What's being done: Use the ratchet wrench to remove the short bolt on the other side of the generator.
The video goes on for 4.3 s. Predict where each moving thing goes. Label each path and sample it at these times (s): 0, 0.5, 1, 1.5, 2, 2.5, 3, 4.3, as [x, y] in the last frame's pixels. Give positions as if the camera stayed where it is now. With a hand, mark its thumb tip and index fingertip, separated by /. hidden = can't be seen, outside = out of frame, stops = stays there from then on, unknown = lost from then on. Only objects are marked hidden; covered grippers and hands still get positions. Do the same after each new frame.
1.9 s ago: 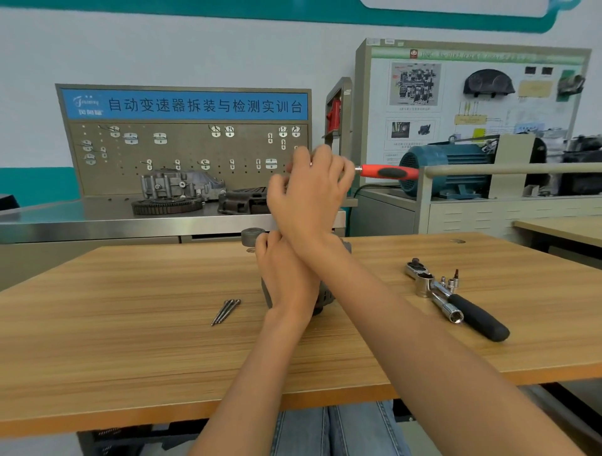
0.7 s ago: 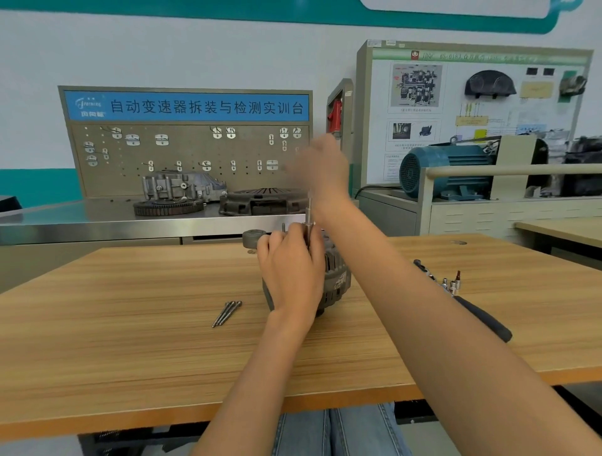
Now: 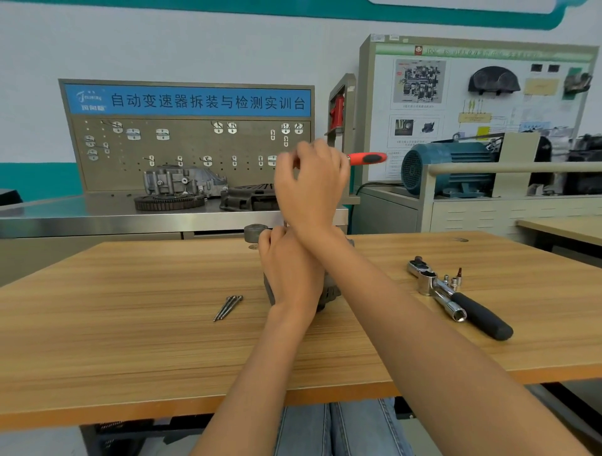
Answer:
red-handled ratchet wrench with extension: [348, 160] [282, 162] [362, 171] [283, 166] [350, 160] [289, 163] [356, 161] [307, 164]
left hand: [305, 238]/[314, 247] [307, 228]/[306, 236] [303, 237]/[309, 244] [306, 224]/[305, 234] [301, 238]/[310, 246] [312, 218]/[309, 233] [303, 240]/[310, 248] [313, 227]/[308, 235]
right hand: [289, 151]/[284, 172] [299, 140]/[284, 165] [303, 159]/[306, 168] [290, 149]/[287, 165] [285, 156]/[290, 171] [310, 139]/[305, 161] [288, 150]/[289, 168] [302, 136]/[303, 162]

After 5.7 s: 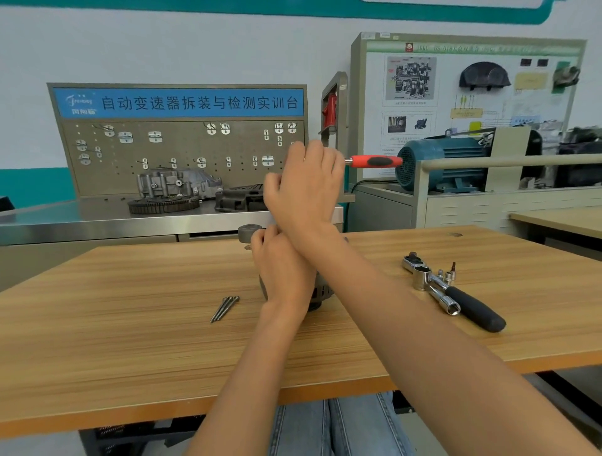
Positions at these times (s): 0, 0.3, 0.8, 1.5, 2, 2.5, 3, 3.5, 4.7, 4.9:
red-handled ratchet wrench with extension: [349, 162] [338, 160] [278, 164] [297, 164] [346, 159] [345, 162] [280, 165] [350, 163] [337, 160] [296, 162]
left hand: [300, 241]/[306, 249] [299, 236]/[303, 245] [306, 219]/[303, 234] [305, 215]/[301, 227] [295, 238]/[304, 245] [301, 238]/[305, 245] [306, 213]/[303, 226] [298, 239]/[305, 247] [297, 236]/[304, 244] [305, 228]/[302, 237]
right hand: [280, 169]/[291, 165] [279, 149]/[281, 172] [301, 140]/[297, 160] [296, 137]/[297, 161] [278, 166]/[285, 167] [282, 154]/[283, 166] [300, 137]/[298, 161] [288, 163]/[293, 163] [285, 144]/[281, 171] [299, 139]/[300, 160]

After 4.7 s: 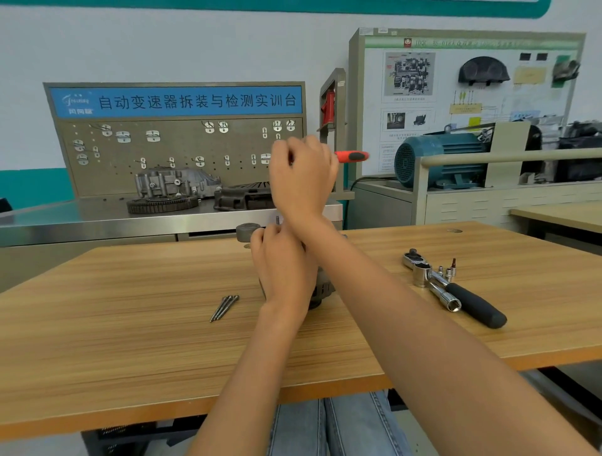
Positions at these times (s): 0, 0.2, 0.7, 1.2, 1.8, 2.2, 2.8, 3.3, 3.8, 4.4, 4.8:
red-handled ratchet wrench with extension: [336, 157] [294, 159] [293, 160] [345, 158] [286, 161] [346, 158] [289, 162] [343, 156] [284, 162] [343, 156] [284, 161]
left hand: [296, 234]/[303, 241] [304, 225]/[301, 235] [305, 224]/[303, 230] [296, 242]/[304, 249] [303, 219]/[301, 226] [295, 241]/[305, 246] [301, 221]/[300, 226] [296, 238]/[304, 244] [306, 215]/[303, 225] [296, 236]/[302, 245] [304, 218]/[303, 227]
right hand: [282, 141]/[279, 169] [297, 136]/[298, 157] [298, 139]/[295, 157] [282, 158]/[284, 164] [303, 135]/[296, 154] [281, 154]/[284, 164] [300, 140]/[289, 160] [276, 152]/[280, 165] [301, 138]/[297, 157] [279, 149]/[281, 171] [301, 136]/[297, 157]

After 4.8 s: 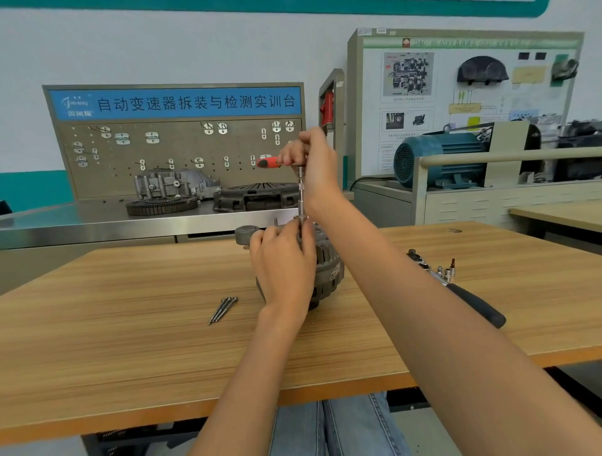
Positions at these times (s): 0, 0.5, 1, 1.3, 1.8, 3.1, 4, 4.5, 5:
red-handled ratchet wrench with extension: [281, 163] [346, 160] [271, 163] [350, 159] [269, 163] [343, 156] [353, 161] [279, 165] [295, 160]
left hand: [302, 219]/[301, 228] [289, 244]/[302, 250] [305, 216]/[301, 226] [288, 244]/[302, 248] [305, 216]/[301, 229] [287, 245]/[298, 252] [290, 242]/[300, 248] [304, 221]/[300, 235] [302, 230]/[298, 240]
right hand: [298, 138]/[294, 159] [283, 164]/[288, 163] [298, 134]/[303, 159] [280, 168]/[286, 170] [300, 130]/[303, 157] [271, 159]/[280, 161] [283, 168]/[292, 164] [299, 136]/[292, 158] [288, 139]/[291, 164]

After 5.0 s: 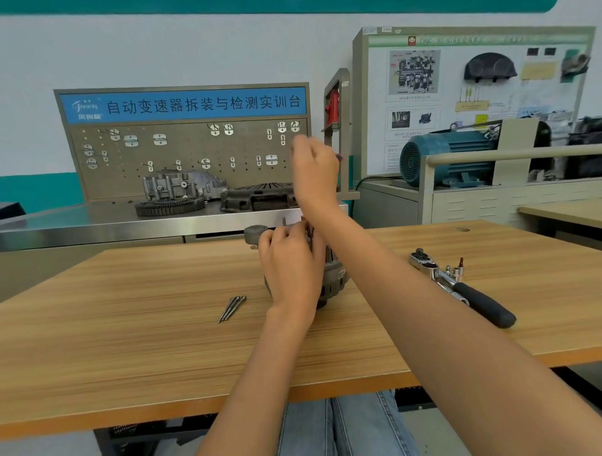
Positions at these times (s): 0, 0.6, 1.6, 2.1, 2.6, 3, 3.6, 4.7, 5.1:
red-handled ratchet wrench with extension: [303, 160] [358, 158] [349, 156] [284, 164] [334, 149] [305, 165] [362, 160] [348, 160] [286, 165]
left hand: [310, 230]/[306, 239] [297, 244]/[307, 249] [298, 242]/[306, 248] [313, 225]/[308, 237] [302, 241]/[309, 244] [315, 224]/[309, 234] [296, 249]/[307, 253] [310, 235]/[308, 248] [313, 227]/[308, 236]
right hand: [296, 140]/[300, 165] [286, 166]/[294, 165] [283, 160]/[287, 168] [307, 140]/[308, 158] [271, 164]/[278, 168] [302, 148]/[303, 166] [289, 171]/[298, 166] [288, 148]/[293, 173] [304, 140]/[303, 157]

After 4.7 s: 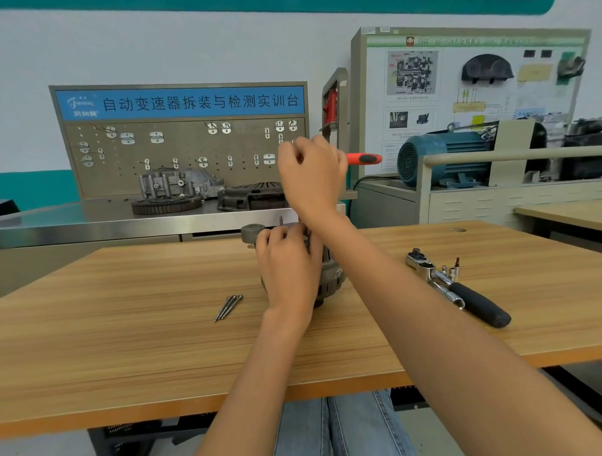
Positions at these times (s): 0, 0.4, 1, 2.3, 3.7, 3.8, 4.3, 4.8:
red-handled ratchet wrench with extension: [346, 159] [284, 164] [354, 156] [282, 159] [356, 158] [353, 157] [286, 160] [347, 156]
left hand: [307, 234]/[305, 247] [310, 226]/[305, 235] [305, 237]/[304, 249] [313, 222]/[307, 231] [298, 251]/[306, 252] [298, 247]/[305, 250] [313, 222]/[304, 232] [302, 237]/[303, 246]
right hand: [286, 146]/[291, 171] [301, 138]/[301, 156] [285, 144]/[289, 172] [309, 132]/[308, 156] [288, 164]/[294, 165] [286, 160]/[294, 163] [304, 137]/[298, 158] [290, 145]/[289, 170]

